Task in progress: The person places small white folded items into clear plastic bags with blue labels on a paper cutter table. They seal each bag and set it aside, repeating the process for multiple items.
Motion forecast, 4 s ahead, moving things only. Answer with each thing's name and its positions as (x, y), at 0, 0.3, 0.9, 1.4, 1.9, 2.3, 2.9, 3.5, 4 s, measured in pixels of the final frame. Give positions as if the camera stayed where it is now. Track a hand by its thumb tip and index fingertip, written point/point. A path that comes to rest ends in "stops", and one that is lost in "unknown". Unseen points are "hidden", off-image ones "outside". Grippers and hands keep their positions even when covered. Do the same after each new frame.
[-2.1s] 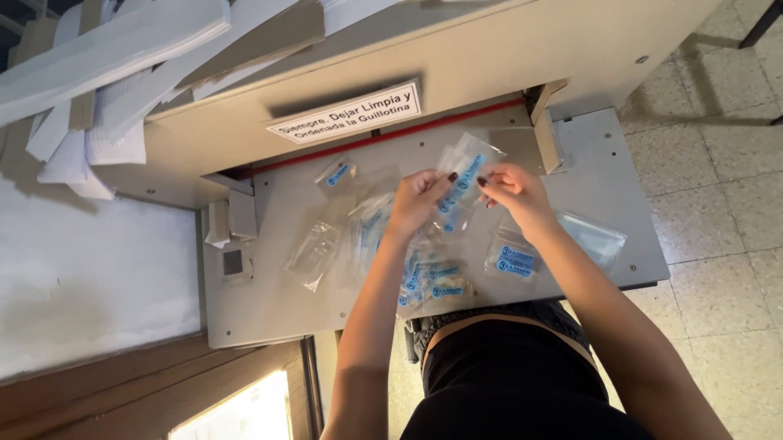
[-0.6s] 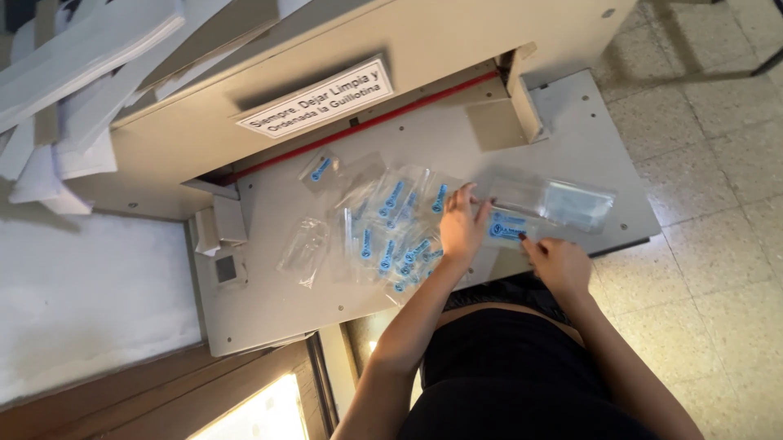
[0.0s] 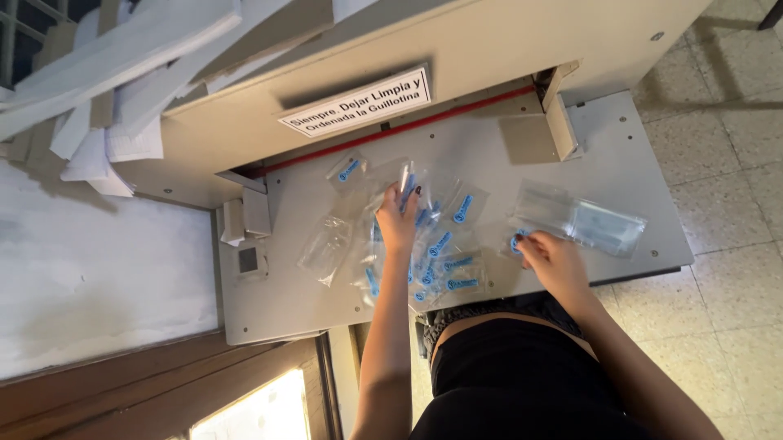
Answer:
clear bag with blue label: (406, 187) (440, 172) (502, 211) (542, 238) (535, 245) hidden hidden hidden hidden
clear bag with blue label: hidden hidden hidden hidden (458, 247) (455, 246) (472, 218) (541, 239) (537, 236)
clear bag with blue label: hidden hidden hidden hidden hidden (398, 262) (380, 246) (515, 241) (527, 252)
left hand: (416, 192)/(404, 186) (440, 176)/(443, 169) (475, 188)/(474, 168) (540, 204)/(546, 184) (427, 211)/(428, 202) (411, 269)/(362, 253) (387, 255)/(379, 245) (517, 240)/(517, 235) (534, 248)/(526, 194)
right hand: (516, 240)/(519, 245) (444, 192)/(454, 168) (518, 219)/(526, 198) (547, 259)/(562, 243) (565, 252)/(580, 248) (466, 255)/(469, 224) (477, 226)/(485, 197) (545, 247)/(554, 203) (557, 249)/(573, 191)

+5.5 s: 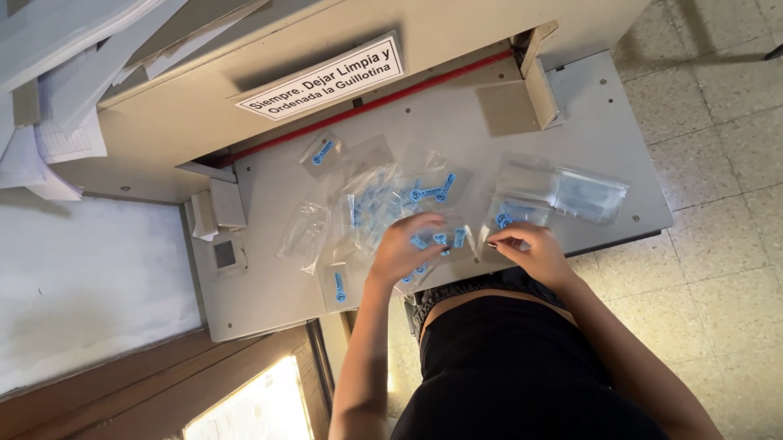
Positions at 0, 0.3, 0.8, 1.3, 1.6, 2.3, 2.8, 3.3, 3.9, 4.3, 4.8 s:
stack of clear plastic bags: (590, 196) (590, 196) (590, 196) (590, 196) (590, 196) (590, 196) (586, 192) (605, 182) (548, 234) (545, 222) (549, 217)
small stack of blue-labeled bags: (519, 213) (519, 213) (519, 213) (519, 213) (519, 213) (519, 213) (519, 213) (551, 215) hidden hidden hidden
left hand: (445, 249)/(444, 217) (418, 249)/(418, 222) (459, 239)/(468, 242) (492, 224)/(492, 220) (453, 236)/(450, 227) (494, 235)/(491, 238) (488, 231)/(490, 224) (516, 207)/(493, 177) (522, 211)/(508, 201) (533, 232)/(523, 195) (542, 218)/(526, 197)
right hand: (494, 244)/(487, 238) (498, 239)/(492, 232) (501, 237)/(481, 217) (494, 239)/(491, 219) (503, 235)/(492, 223) (534, 201)/(532, 190) (599, 175)/(608, 149) (622, 190)/(629, 182) (572, 235)/(568, 215) (567, 225)/(564, 203) (575, 217)/(570, 179)

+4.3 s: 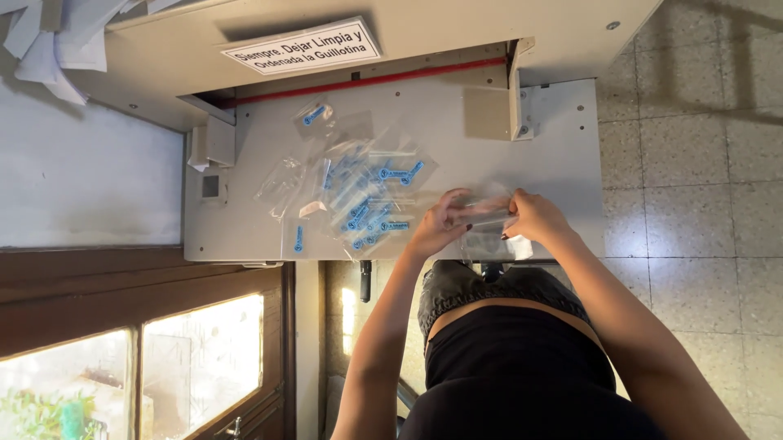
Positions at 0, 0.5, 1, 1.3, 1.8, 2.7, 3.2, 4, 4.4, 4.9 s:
stack of clear plastic bags: (489, 226) (499, 224) (520, 207) (501, 202) (497, 212) (540, 194) (544, 204) stops
clear bag with blue label: (313, 116) (313, 116) (313, 116) (313, 116) (313, 116) (313, 116) (313, 116) (313, 116) (320, 116) (291, 177)
clear bag with blue label: (296, 238) (296, 238) (296, 238) (296, 238) (296, 238) (296, 238) (302, 242) (324, 280) (387, 313) (391, 261)
left hand: (469, 231)/(470, 195) (489, 222)/(483, 200) (501, 205)/(504, 194) (494, 213)/(499, 184) (492, 195)/(493, 194) (309, 264)/(308, 265) (289, 247)/(301, 250) (300, 259)/(308, 256) (313, 127)/(311, 115) (285, 182)/(290, 205)
right hand: (509, 234)/(513, 214) (515, 228)/(520, 192) (517, 222)/(520, 178) (493, 214)/(502, 181) (481, 215)/(505, 204) (536, 193)/(549, 170) (444, 234)/(436, 227) (328, 262)/(329, 256) (396, 295)/(393, 307) (403, 248)/(403, 239)

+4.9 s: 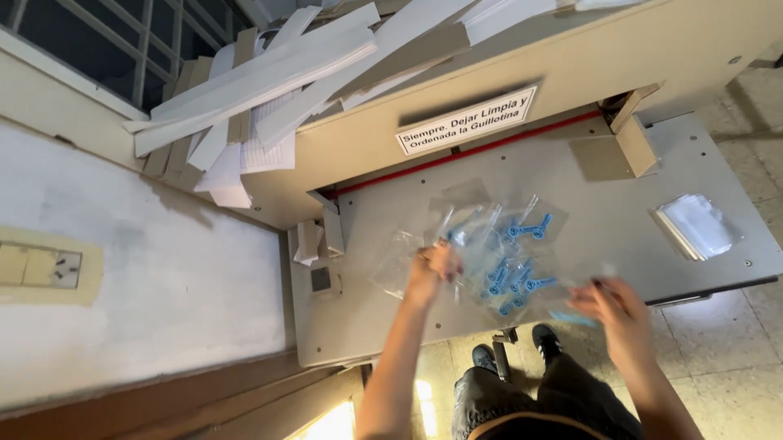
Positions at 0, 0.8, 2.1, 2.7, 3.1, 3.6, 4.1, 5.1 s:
clear bag with blue label: (453, 237) (639, 278) (602, 235) (596, 245) hidden hidden hidden hidden
clear bag with blue label: (577, 308) (646, 287) (600, 241) (592, 252) (601, 231) (596, 231) (588, 239) (618, 226)
left hand: (445, 244)/(449, 268) (651, 286)/(636, 293) (517, 225)/(512, 220) (578, 206)/(582, 213) (589, 236)/(589, 241) (589, 231)/(589, 238) (587, 238)/(587, 248) (606, 218)/(587, 195)
right hand: (593, 289)/(586, 281) (619, 251)/(606, 260) (617, 216)/(603, 206) (601, 229)/(587, 222) (627, 229)/(599, 209) (611, 254)/(586, 216) (595, 243)/(584, 229) (624, 214)/(615, 202)

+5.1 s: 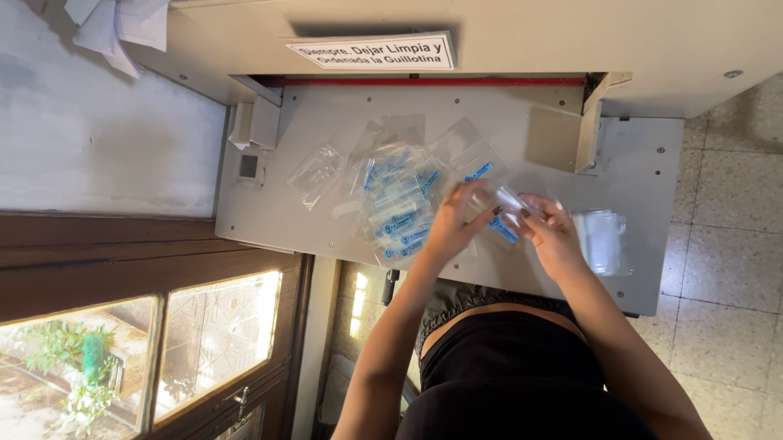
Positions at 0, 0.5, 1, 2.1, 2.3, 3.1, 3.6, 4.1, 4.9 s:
clear bag with blue label: (505, 220) (502, 224) (496, 228) (504, 250) (501, 240) (512, 232) hidden hidden hidden
clear bag with blue label: (476, 167) (476, 167) (476, 167) (476, 167) (476, 167) (476, 167) (487, 177) (487, 174) (461, 248)
left hand: (495, 209)/(488, 179) (489, 210)/(499, 205) (469, 236)/(458, 199) (496, 231)/(489, 227) (497, 235)/(505, 225) (499, 231)/(503, 225) (479, 198)/(481, 202) (473, 193)/(481, 207) (443, 265)/(446, 269)
right hand: (521, 210)/(522, 195) (537, 210)/(536, 202) (528, 225)/(523, 220) (511, 236)/(514, 221) (515, 230)/(514, 222) (530, 231)/(527, 225) (473, 156)/(472, 162) (467, 154)/(467, 157) (445, 229)/(420, 206)

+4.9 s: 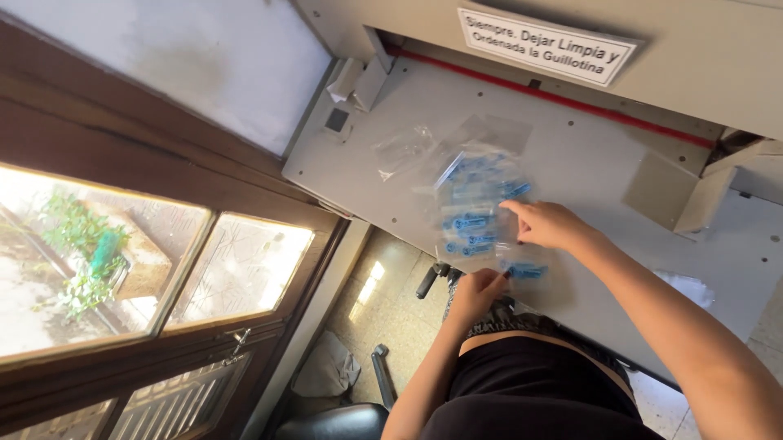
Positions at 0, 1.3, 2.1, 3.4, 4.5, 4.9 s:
clear bag with blue label: (526, 266) (543, 257) (548, 264) (561, 266) stops
clear bag with blue label: hidden hidden hidden (497, 215) (555, 258) (563, 254)
left hand: (509, 275)/(507, 281) (514, 236)/(508, 236) (532, 217)/(526, 243) (488, 209)/(487, 212) (553, 246)/(534, 262) (540, 257)/(526, 257)
right hand: (524, 241)/(504, 211) (583, 233)/(588, 226) (573, 274)/(575, 264) (565, 255)/(554, 246) (564, 281)/(577, 247) (590, 250)/(596, 247)

